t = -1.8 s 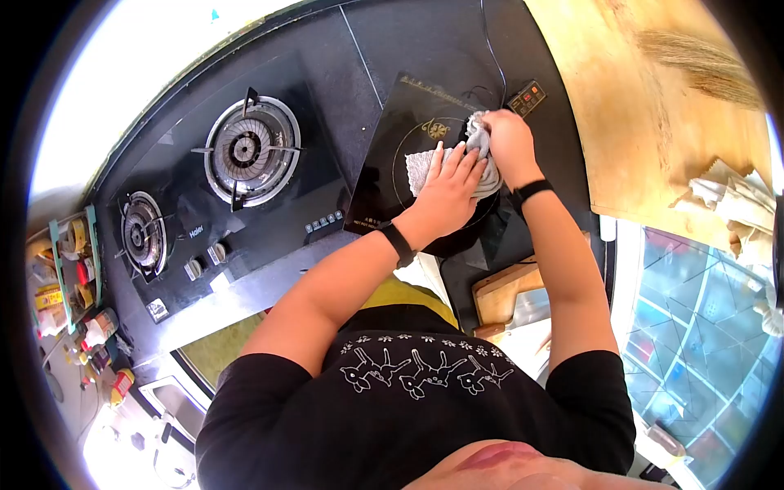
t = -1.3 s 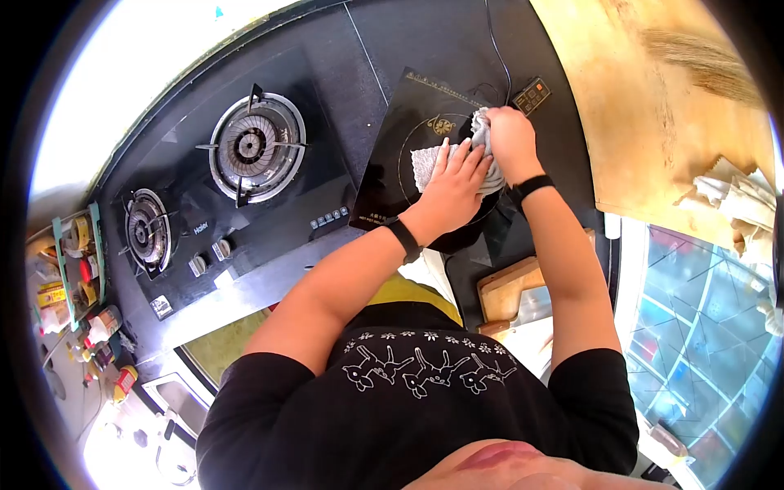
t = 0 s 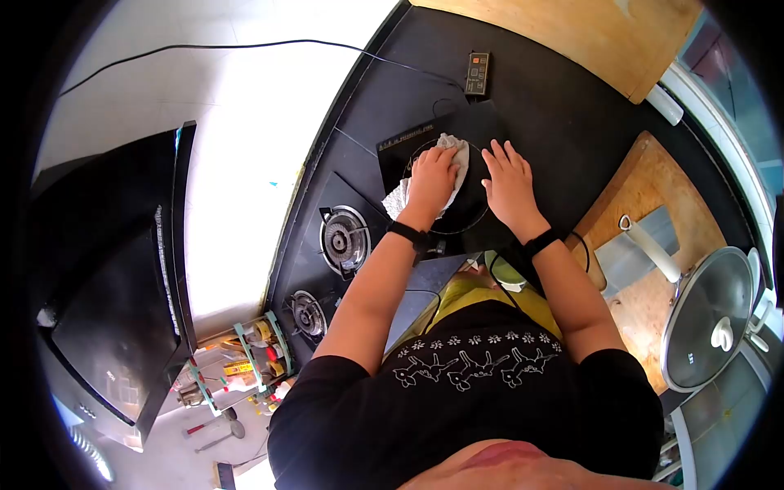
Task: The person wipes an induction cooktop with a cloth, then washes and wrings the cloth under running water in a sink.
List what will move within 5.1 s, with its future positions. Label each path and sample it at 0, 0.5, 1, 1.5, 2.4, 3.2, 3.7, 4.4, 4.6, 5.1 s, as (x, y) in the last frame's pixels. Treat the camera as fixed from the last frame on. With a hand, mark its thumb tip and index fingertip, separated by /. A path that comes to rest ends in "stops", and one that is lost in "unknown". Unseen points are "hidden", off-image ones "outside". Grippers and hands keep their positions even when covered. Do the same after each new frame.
light gray cleaning cloth: (441, 171) (435, 173) (436, 169) (440, 161) (420, 165) (424, 160) (416, 177) (407, 183) (402, 181) (405, 169)
left hand: (454, 168)/(451, 146) (443, 160)/(443, 143) (442, 159)/(440, 134) (440, 146)/(440, 120) (460, 150)/(461, 122) (462, 156)/(466, 124) (473, 172)/(469, 142) (468, 151)/(475, 133) (460, 173)/(469, 154) (460, 160)/(467, 136)

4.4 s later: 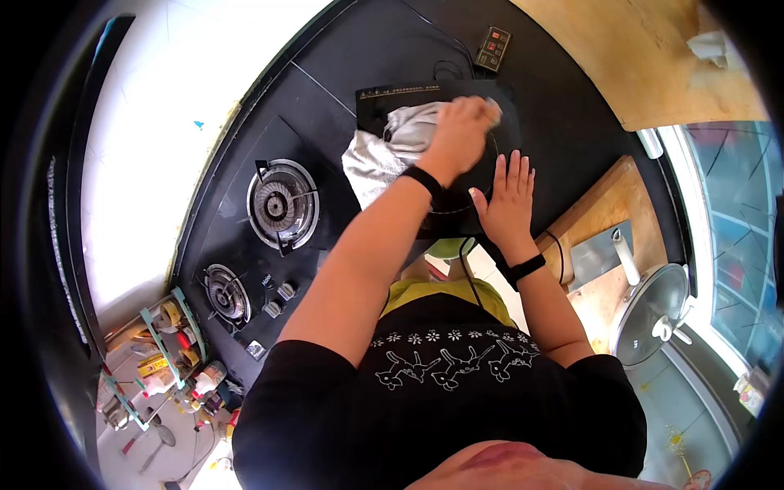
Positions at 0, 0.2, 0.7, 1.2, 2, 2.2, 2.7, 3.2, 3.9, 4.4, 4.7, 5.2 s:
light gray cleaning cloth: (394, 145) (395, 142) (396, 128) (422, 121) (411, 152) (414, 135) (406, 120) (423, 215) (444, 227) (332, 385) (331, 433) (339, 465)
left hand: (480, 127)/(495, 111) (472, 150)/(490, 133) (466, 134)/(481, 110) (502, 146)/(515, 123) (420, 179)/(422, 149) (422, 162)/(422, 132) (415, 149)/(424, 121) (432, 246)/(440, 218) (440, 257)/(454, 238) (287, 376)/(315, 368) (303, 437)/(314, 425) (322, 470)/(321, 459)

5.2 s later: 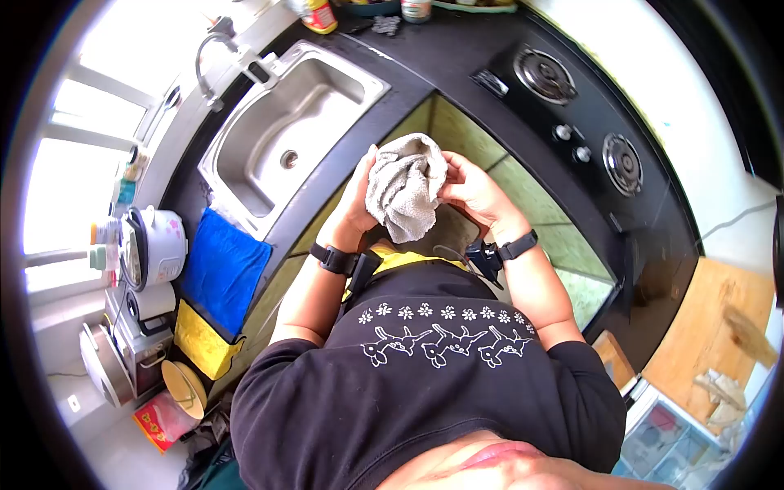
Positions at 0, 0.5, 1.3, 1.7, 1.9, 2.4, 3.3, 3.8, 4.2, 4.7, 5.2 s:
light gray cleaning cloth: (405, 184) (281, 140) (274, 109) (281, 112) (282, 116) (282, 115) (246, 159) (241, 157) (256, 148) (253, 131) (258, 134)
left hand: (373, 145)/(414, 151) (245, 139)/(267, 128) (242, 123)/(258, 108) (248, 121)/(264, 106) (249, 124)/(265, 109) (250, 123)/(264, 112) (221, 182)/(228, 174) (214, 181)/(227, 169) (241, 147)/(248, 142) (235, 139)/(238, 128) (243, 126)/(252, 125)
right hand: (437, 185)/(427, 155) (312, 97)/(306, 100) (288, 76)/(284, 81) (291, 82)/(288, 90) (292, 84)/(290, 90) (288, 80)/(290, 84) (259, 118)/(255, 127) (250, 115)/(244, 129) (245, 131)/(243, 139) (254, 106)/(244, 117) (252, 118)/(252, 128)

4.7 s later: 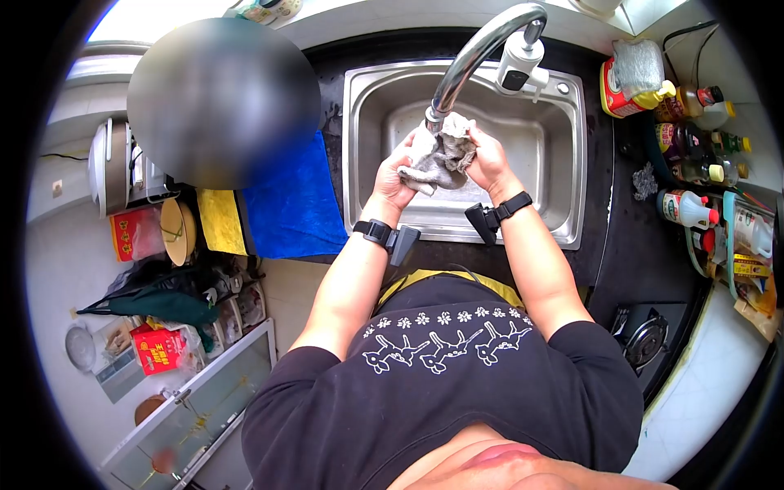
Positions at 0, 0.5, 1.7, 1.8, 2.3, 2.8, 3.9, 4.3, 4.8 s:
left hand: (414, 153)/(429, 128) (437, 135)/(447, 139) (414, 157)/(410, 144) (411, 154)/(409, 143) (416, 113)/(446, 114) (430, 122)/(440, 123) (419, 148)/(422, 135) (416, 153)/(419, 138) (427, 143)/(424, 134)
right hand: (471, 121)/(447, 115) (455, 129)/(443, 136) (468, 124)/(433, 130) (469, 123)/(434, 128) (430, 144)/(439, 115) (447, 118)/(444, 118) (468, 130)/(454, 131) (468, 128)/(458, 133) (433, 142)/(439, 141)

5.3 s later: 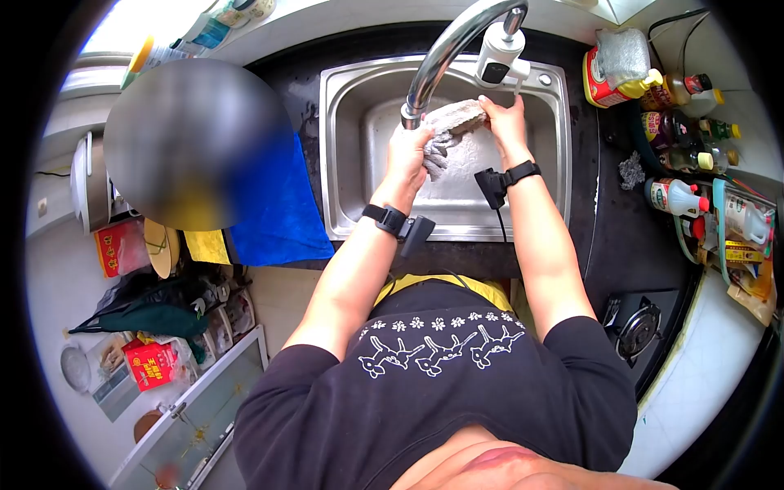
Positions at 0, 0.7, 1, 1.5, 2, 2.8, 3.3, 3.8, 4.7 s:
light gray cleaning cloth: (447, 130) (485, 138) (572, 129) (615, 108) (617, 109) (615, 135) (483, 195) (447, 204) (421, 213)
left hand: (432, 129)/(425, 114) (468, 120)/(463, 107) (574, 126)/(569, 126) (621, 96)/(629, 97) (628, 93)/(636, 93) (616, 131)/(630, 115) (483, 175)/(491, 173) (447, 189)/(453, 177) (425, 191)/(441, 174)
right hand: (481, 96)/(507, 95) (522, 121)/(517, 115) (605, 104)/(604, 99) (657, 75)/(642, 80) (653, 75)/(643, 75) (650, 103)/(629, 95) (515, 179)/(515, 172) (457, 175)/(457, 174) (424, 185)/(431, 183)

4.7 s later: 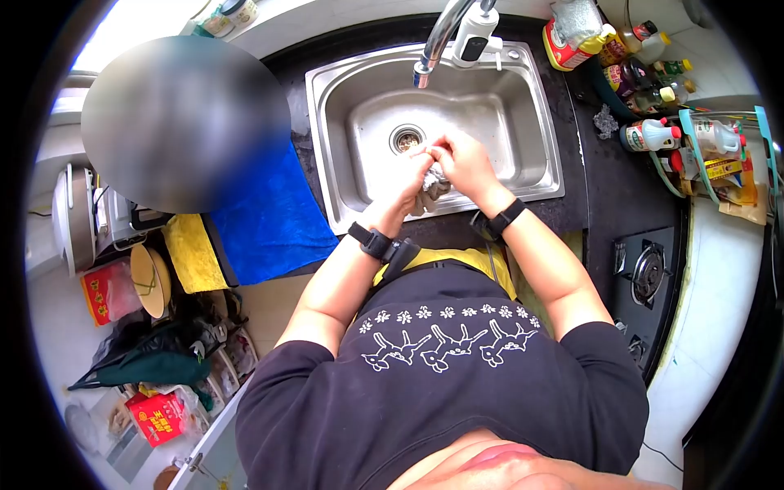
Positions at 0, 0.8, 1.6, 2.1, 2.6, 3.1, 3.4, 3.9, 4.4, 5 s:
light gray cleaning cloth: (434, 178) (433, 163) (437, 174) (440, 181) (454, 173) (447, 165) (435, 164) (440, 150) (445, 142) (434, 166)
left hand: (433, 155)/(445, 139) (429, 148)/(435, 134) (435, 144)/(442, 145) (432, 147)/(444, 149) (444, 148)/(449, 155) (437, 140)/(448, 142) (438, 143)/(442, 146) (438, 152)/(435, 147) (432, 167)/(423, 138) (421, 134)/(425, 130)
right hand: (433, 148)/(439, 147) (451, 130)/(438, 141) (441, 150)/(447, 148) (437, 152)/(446, 141) (447, 129)/(456, 122) (456, 122)/(461, 117) (456, 137)/(446, 126) (463, 124)/(452, 138) (480, 124)/(475, 121) (438, 145)/(444, 138)

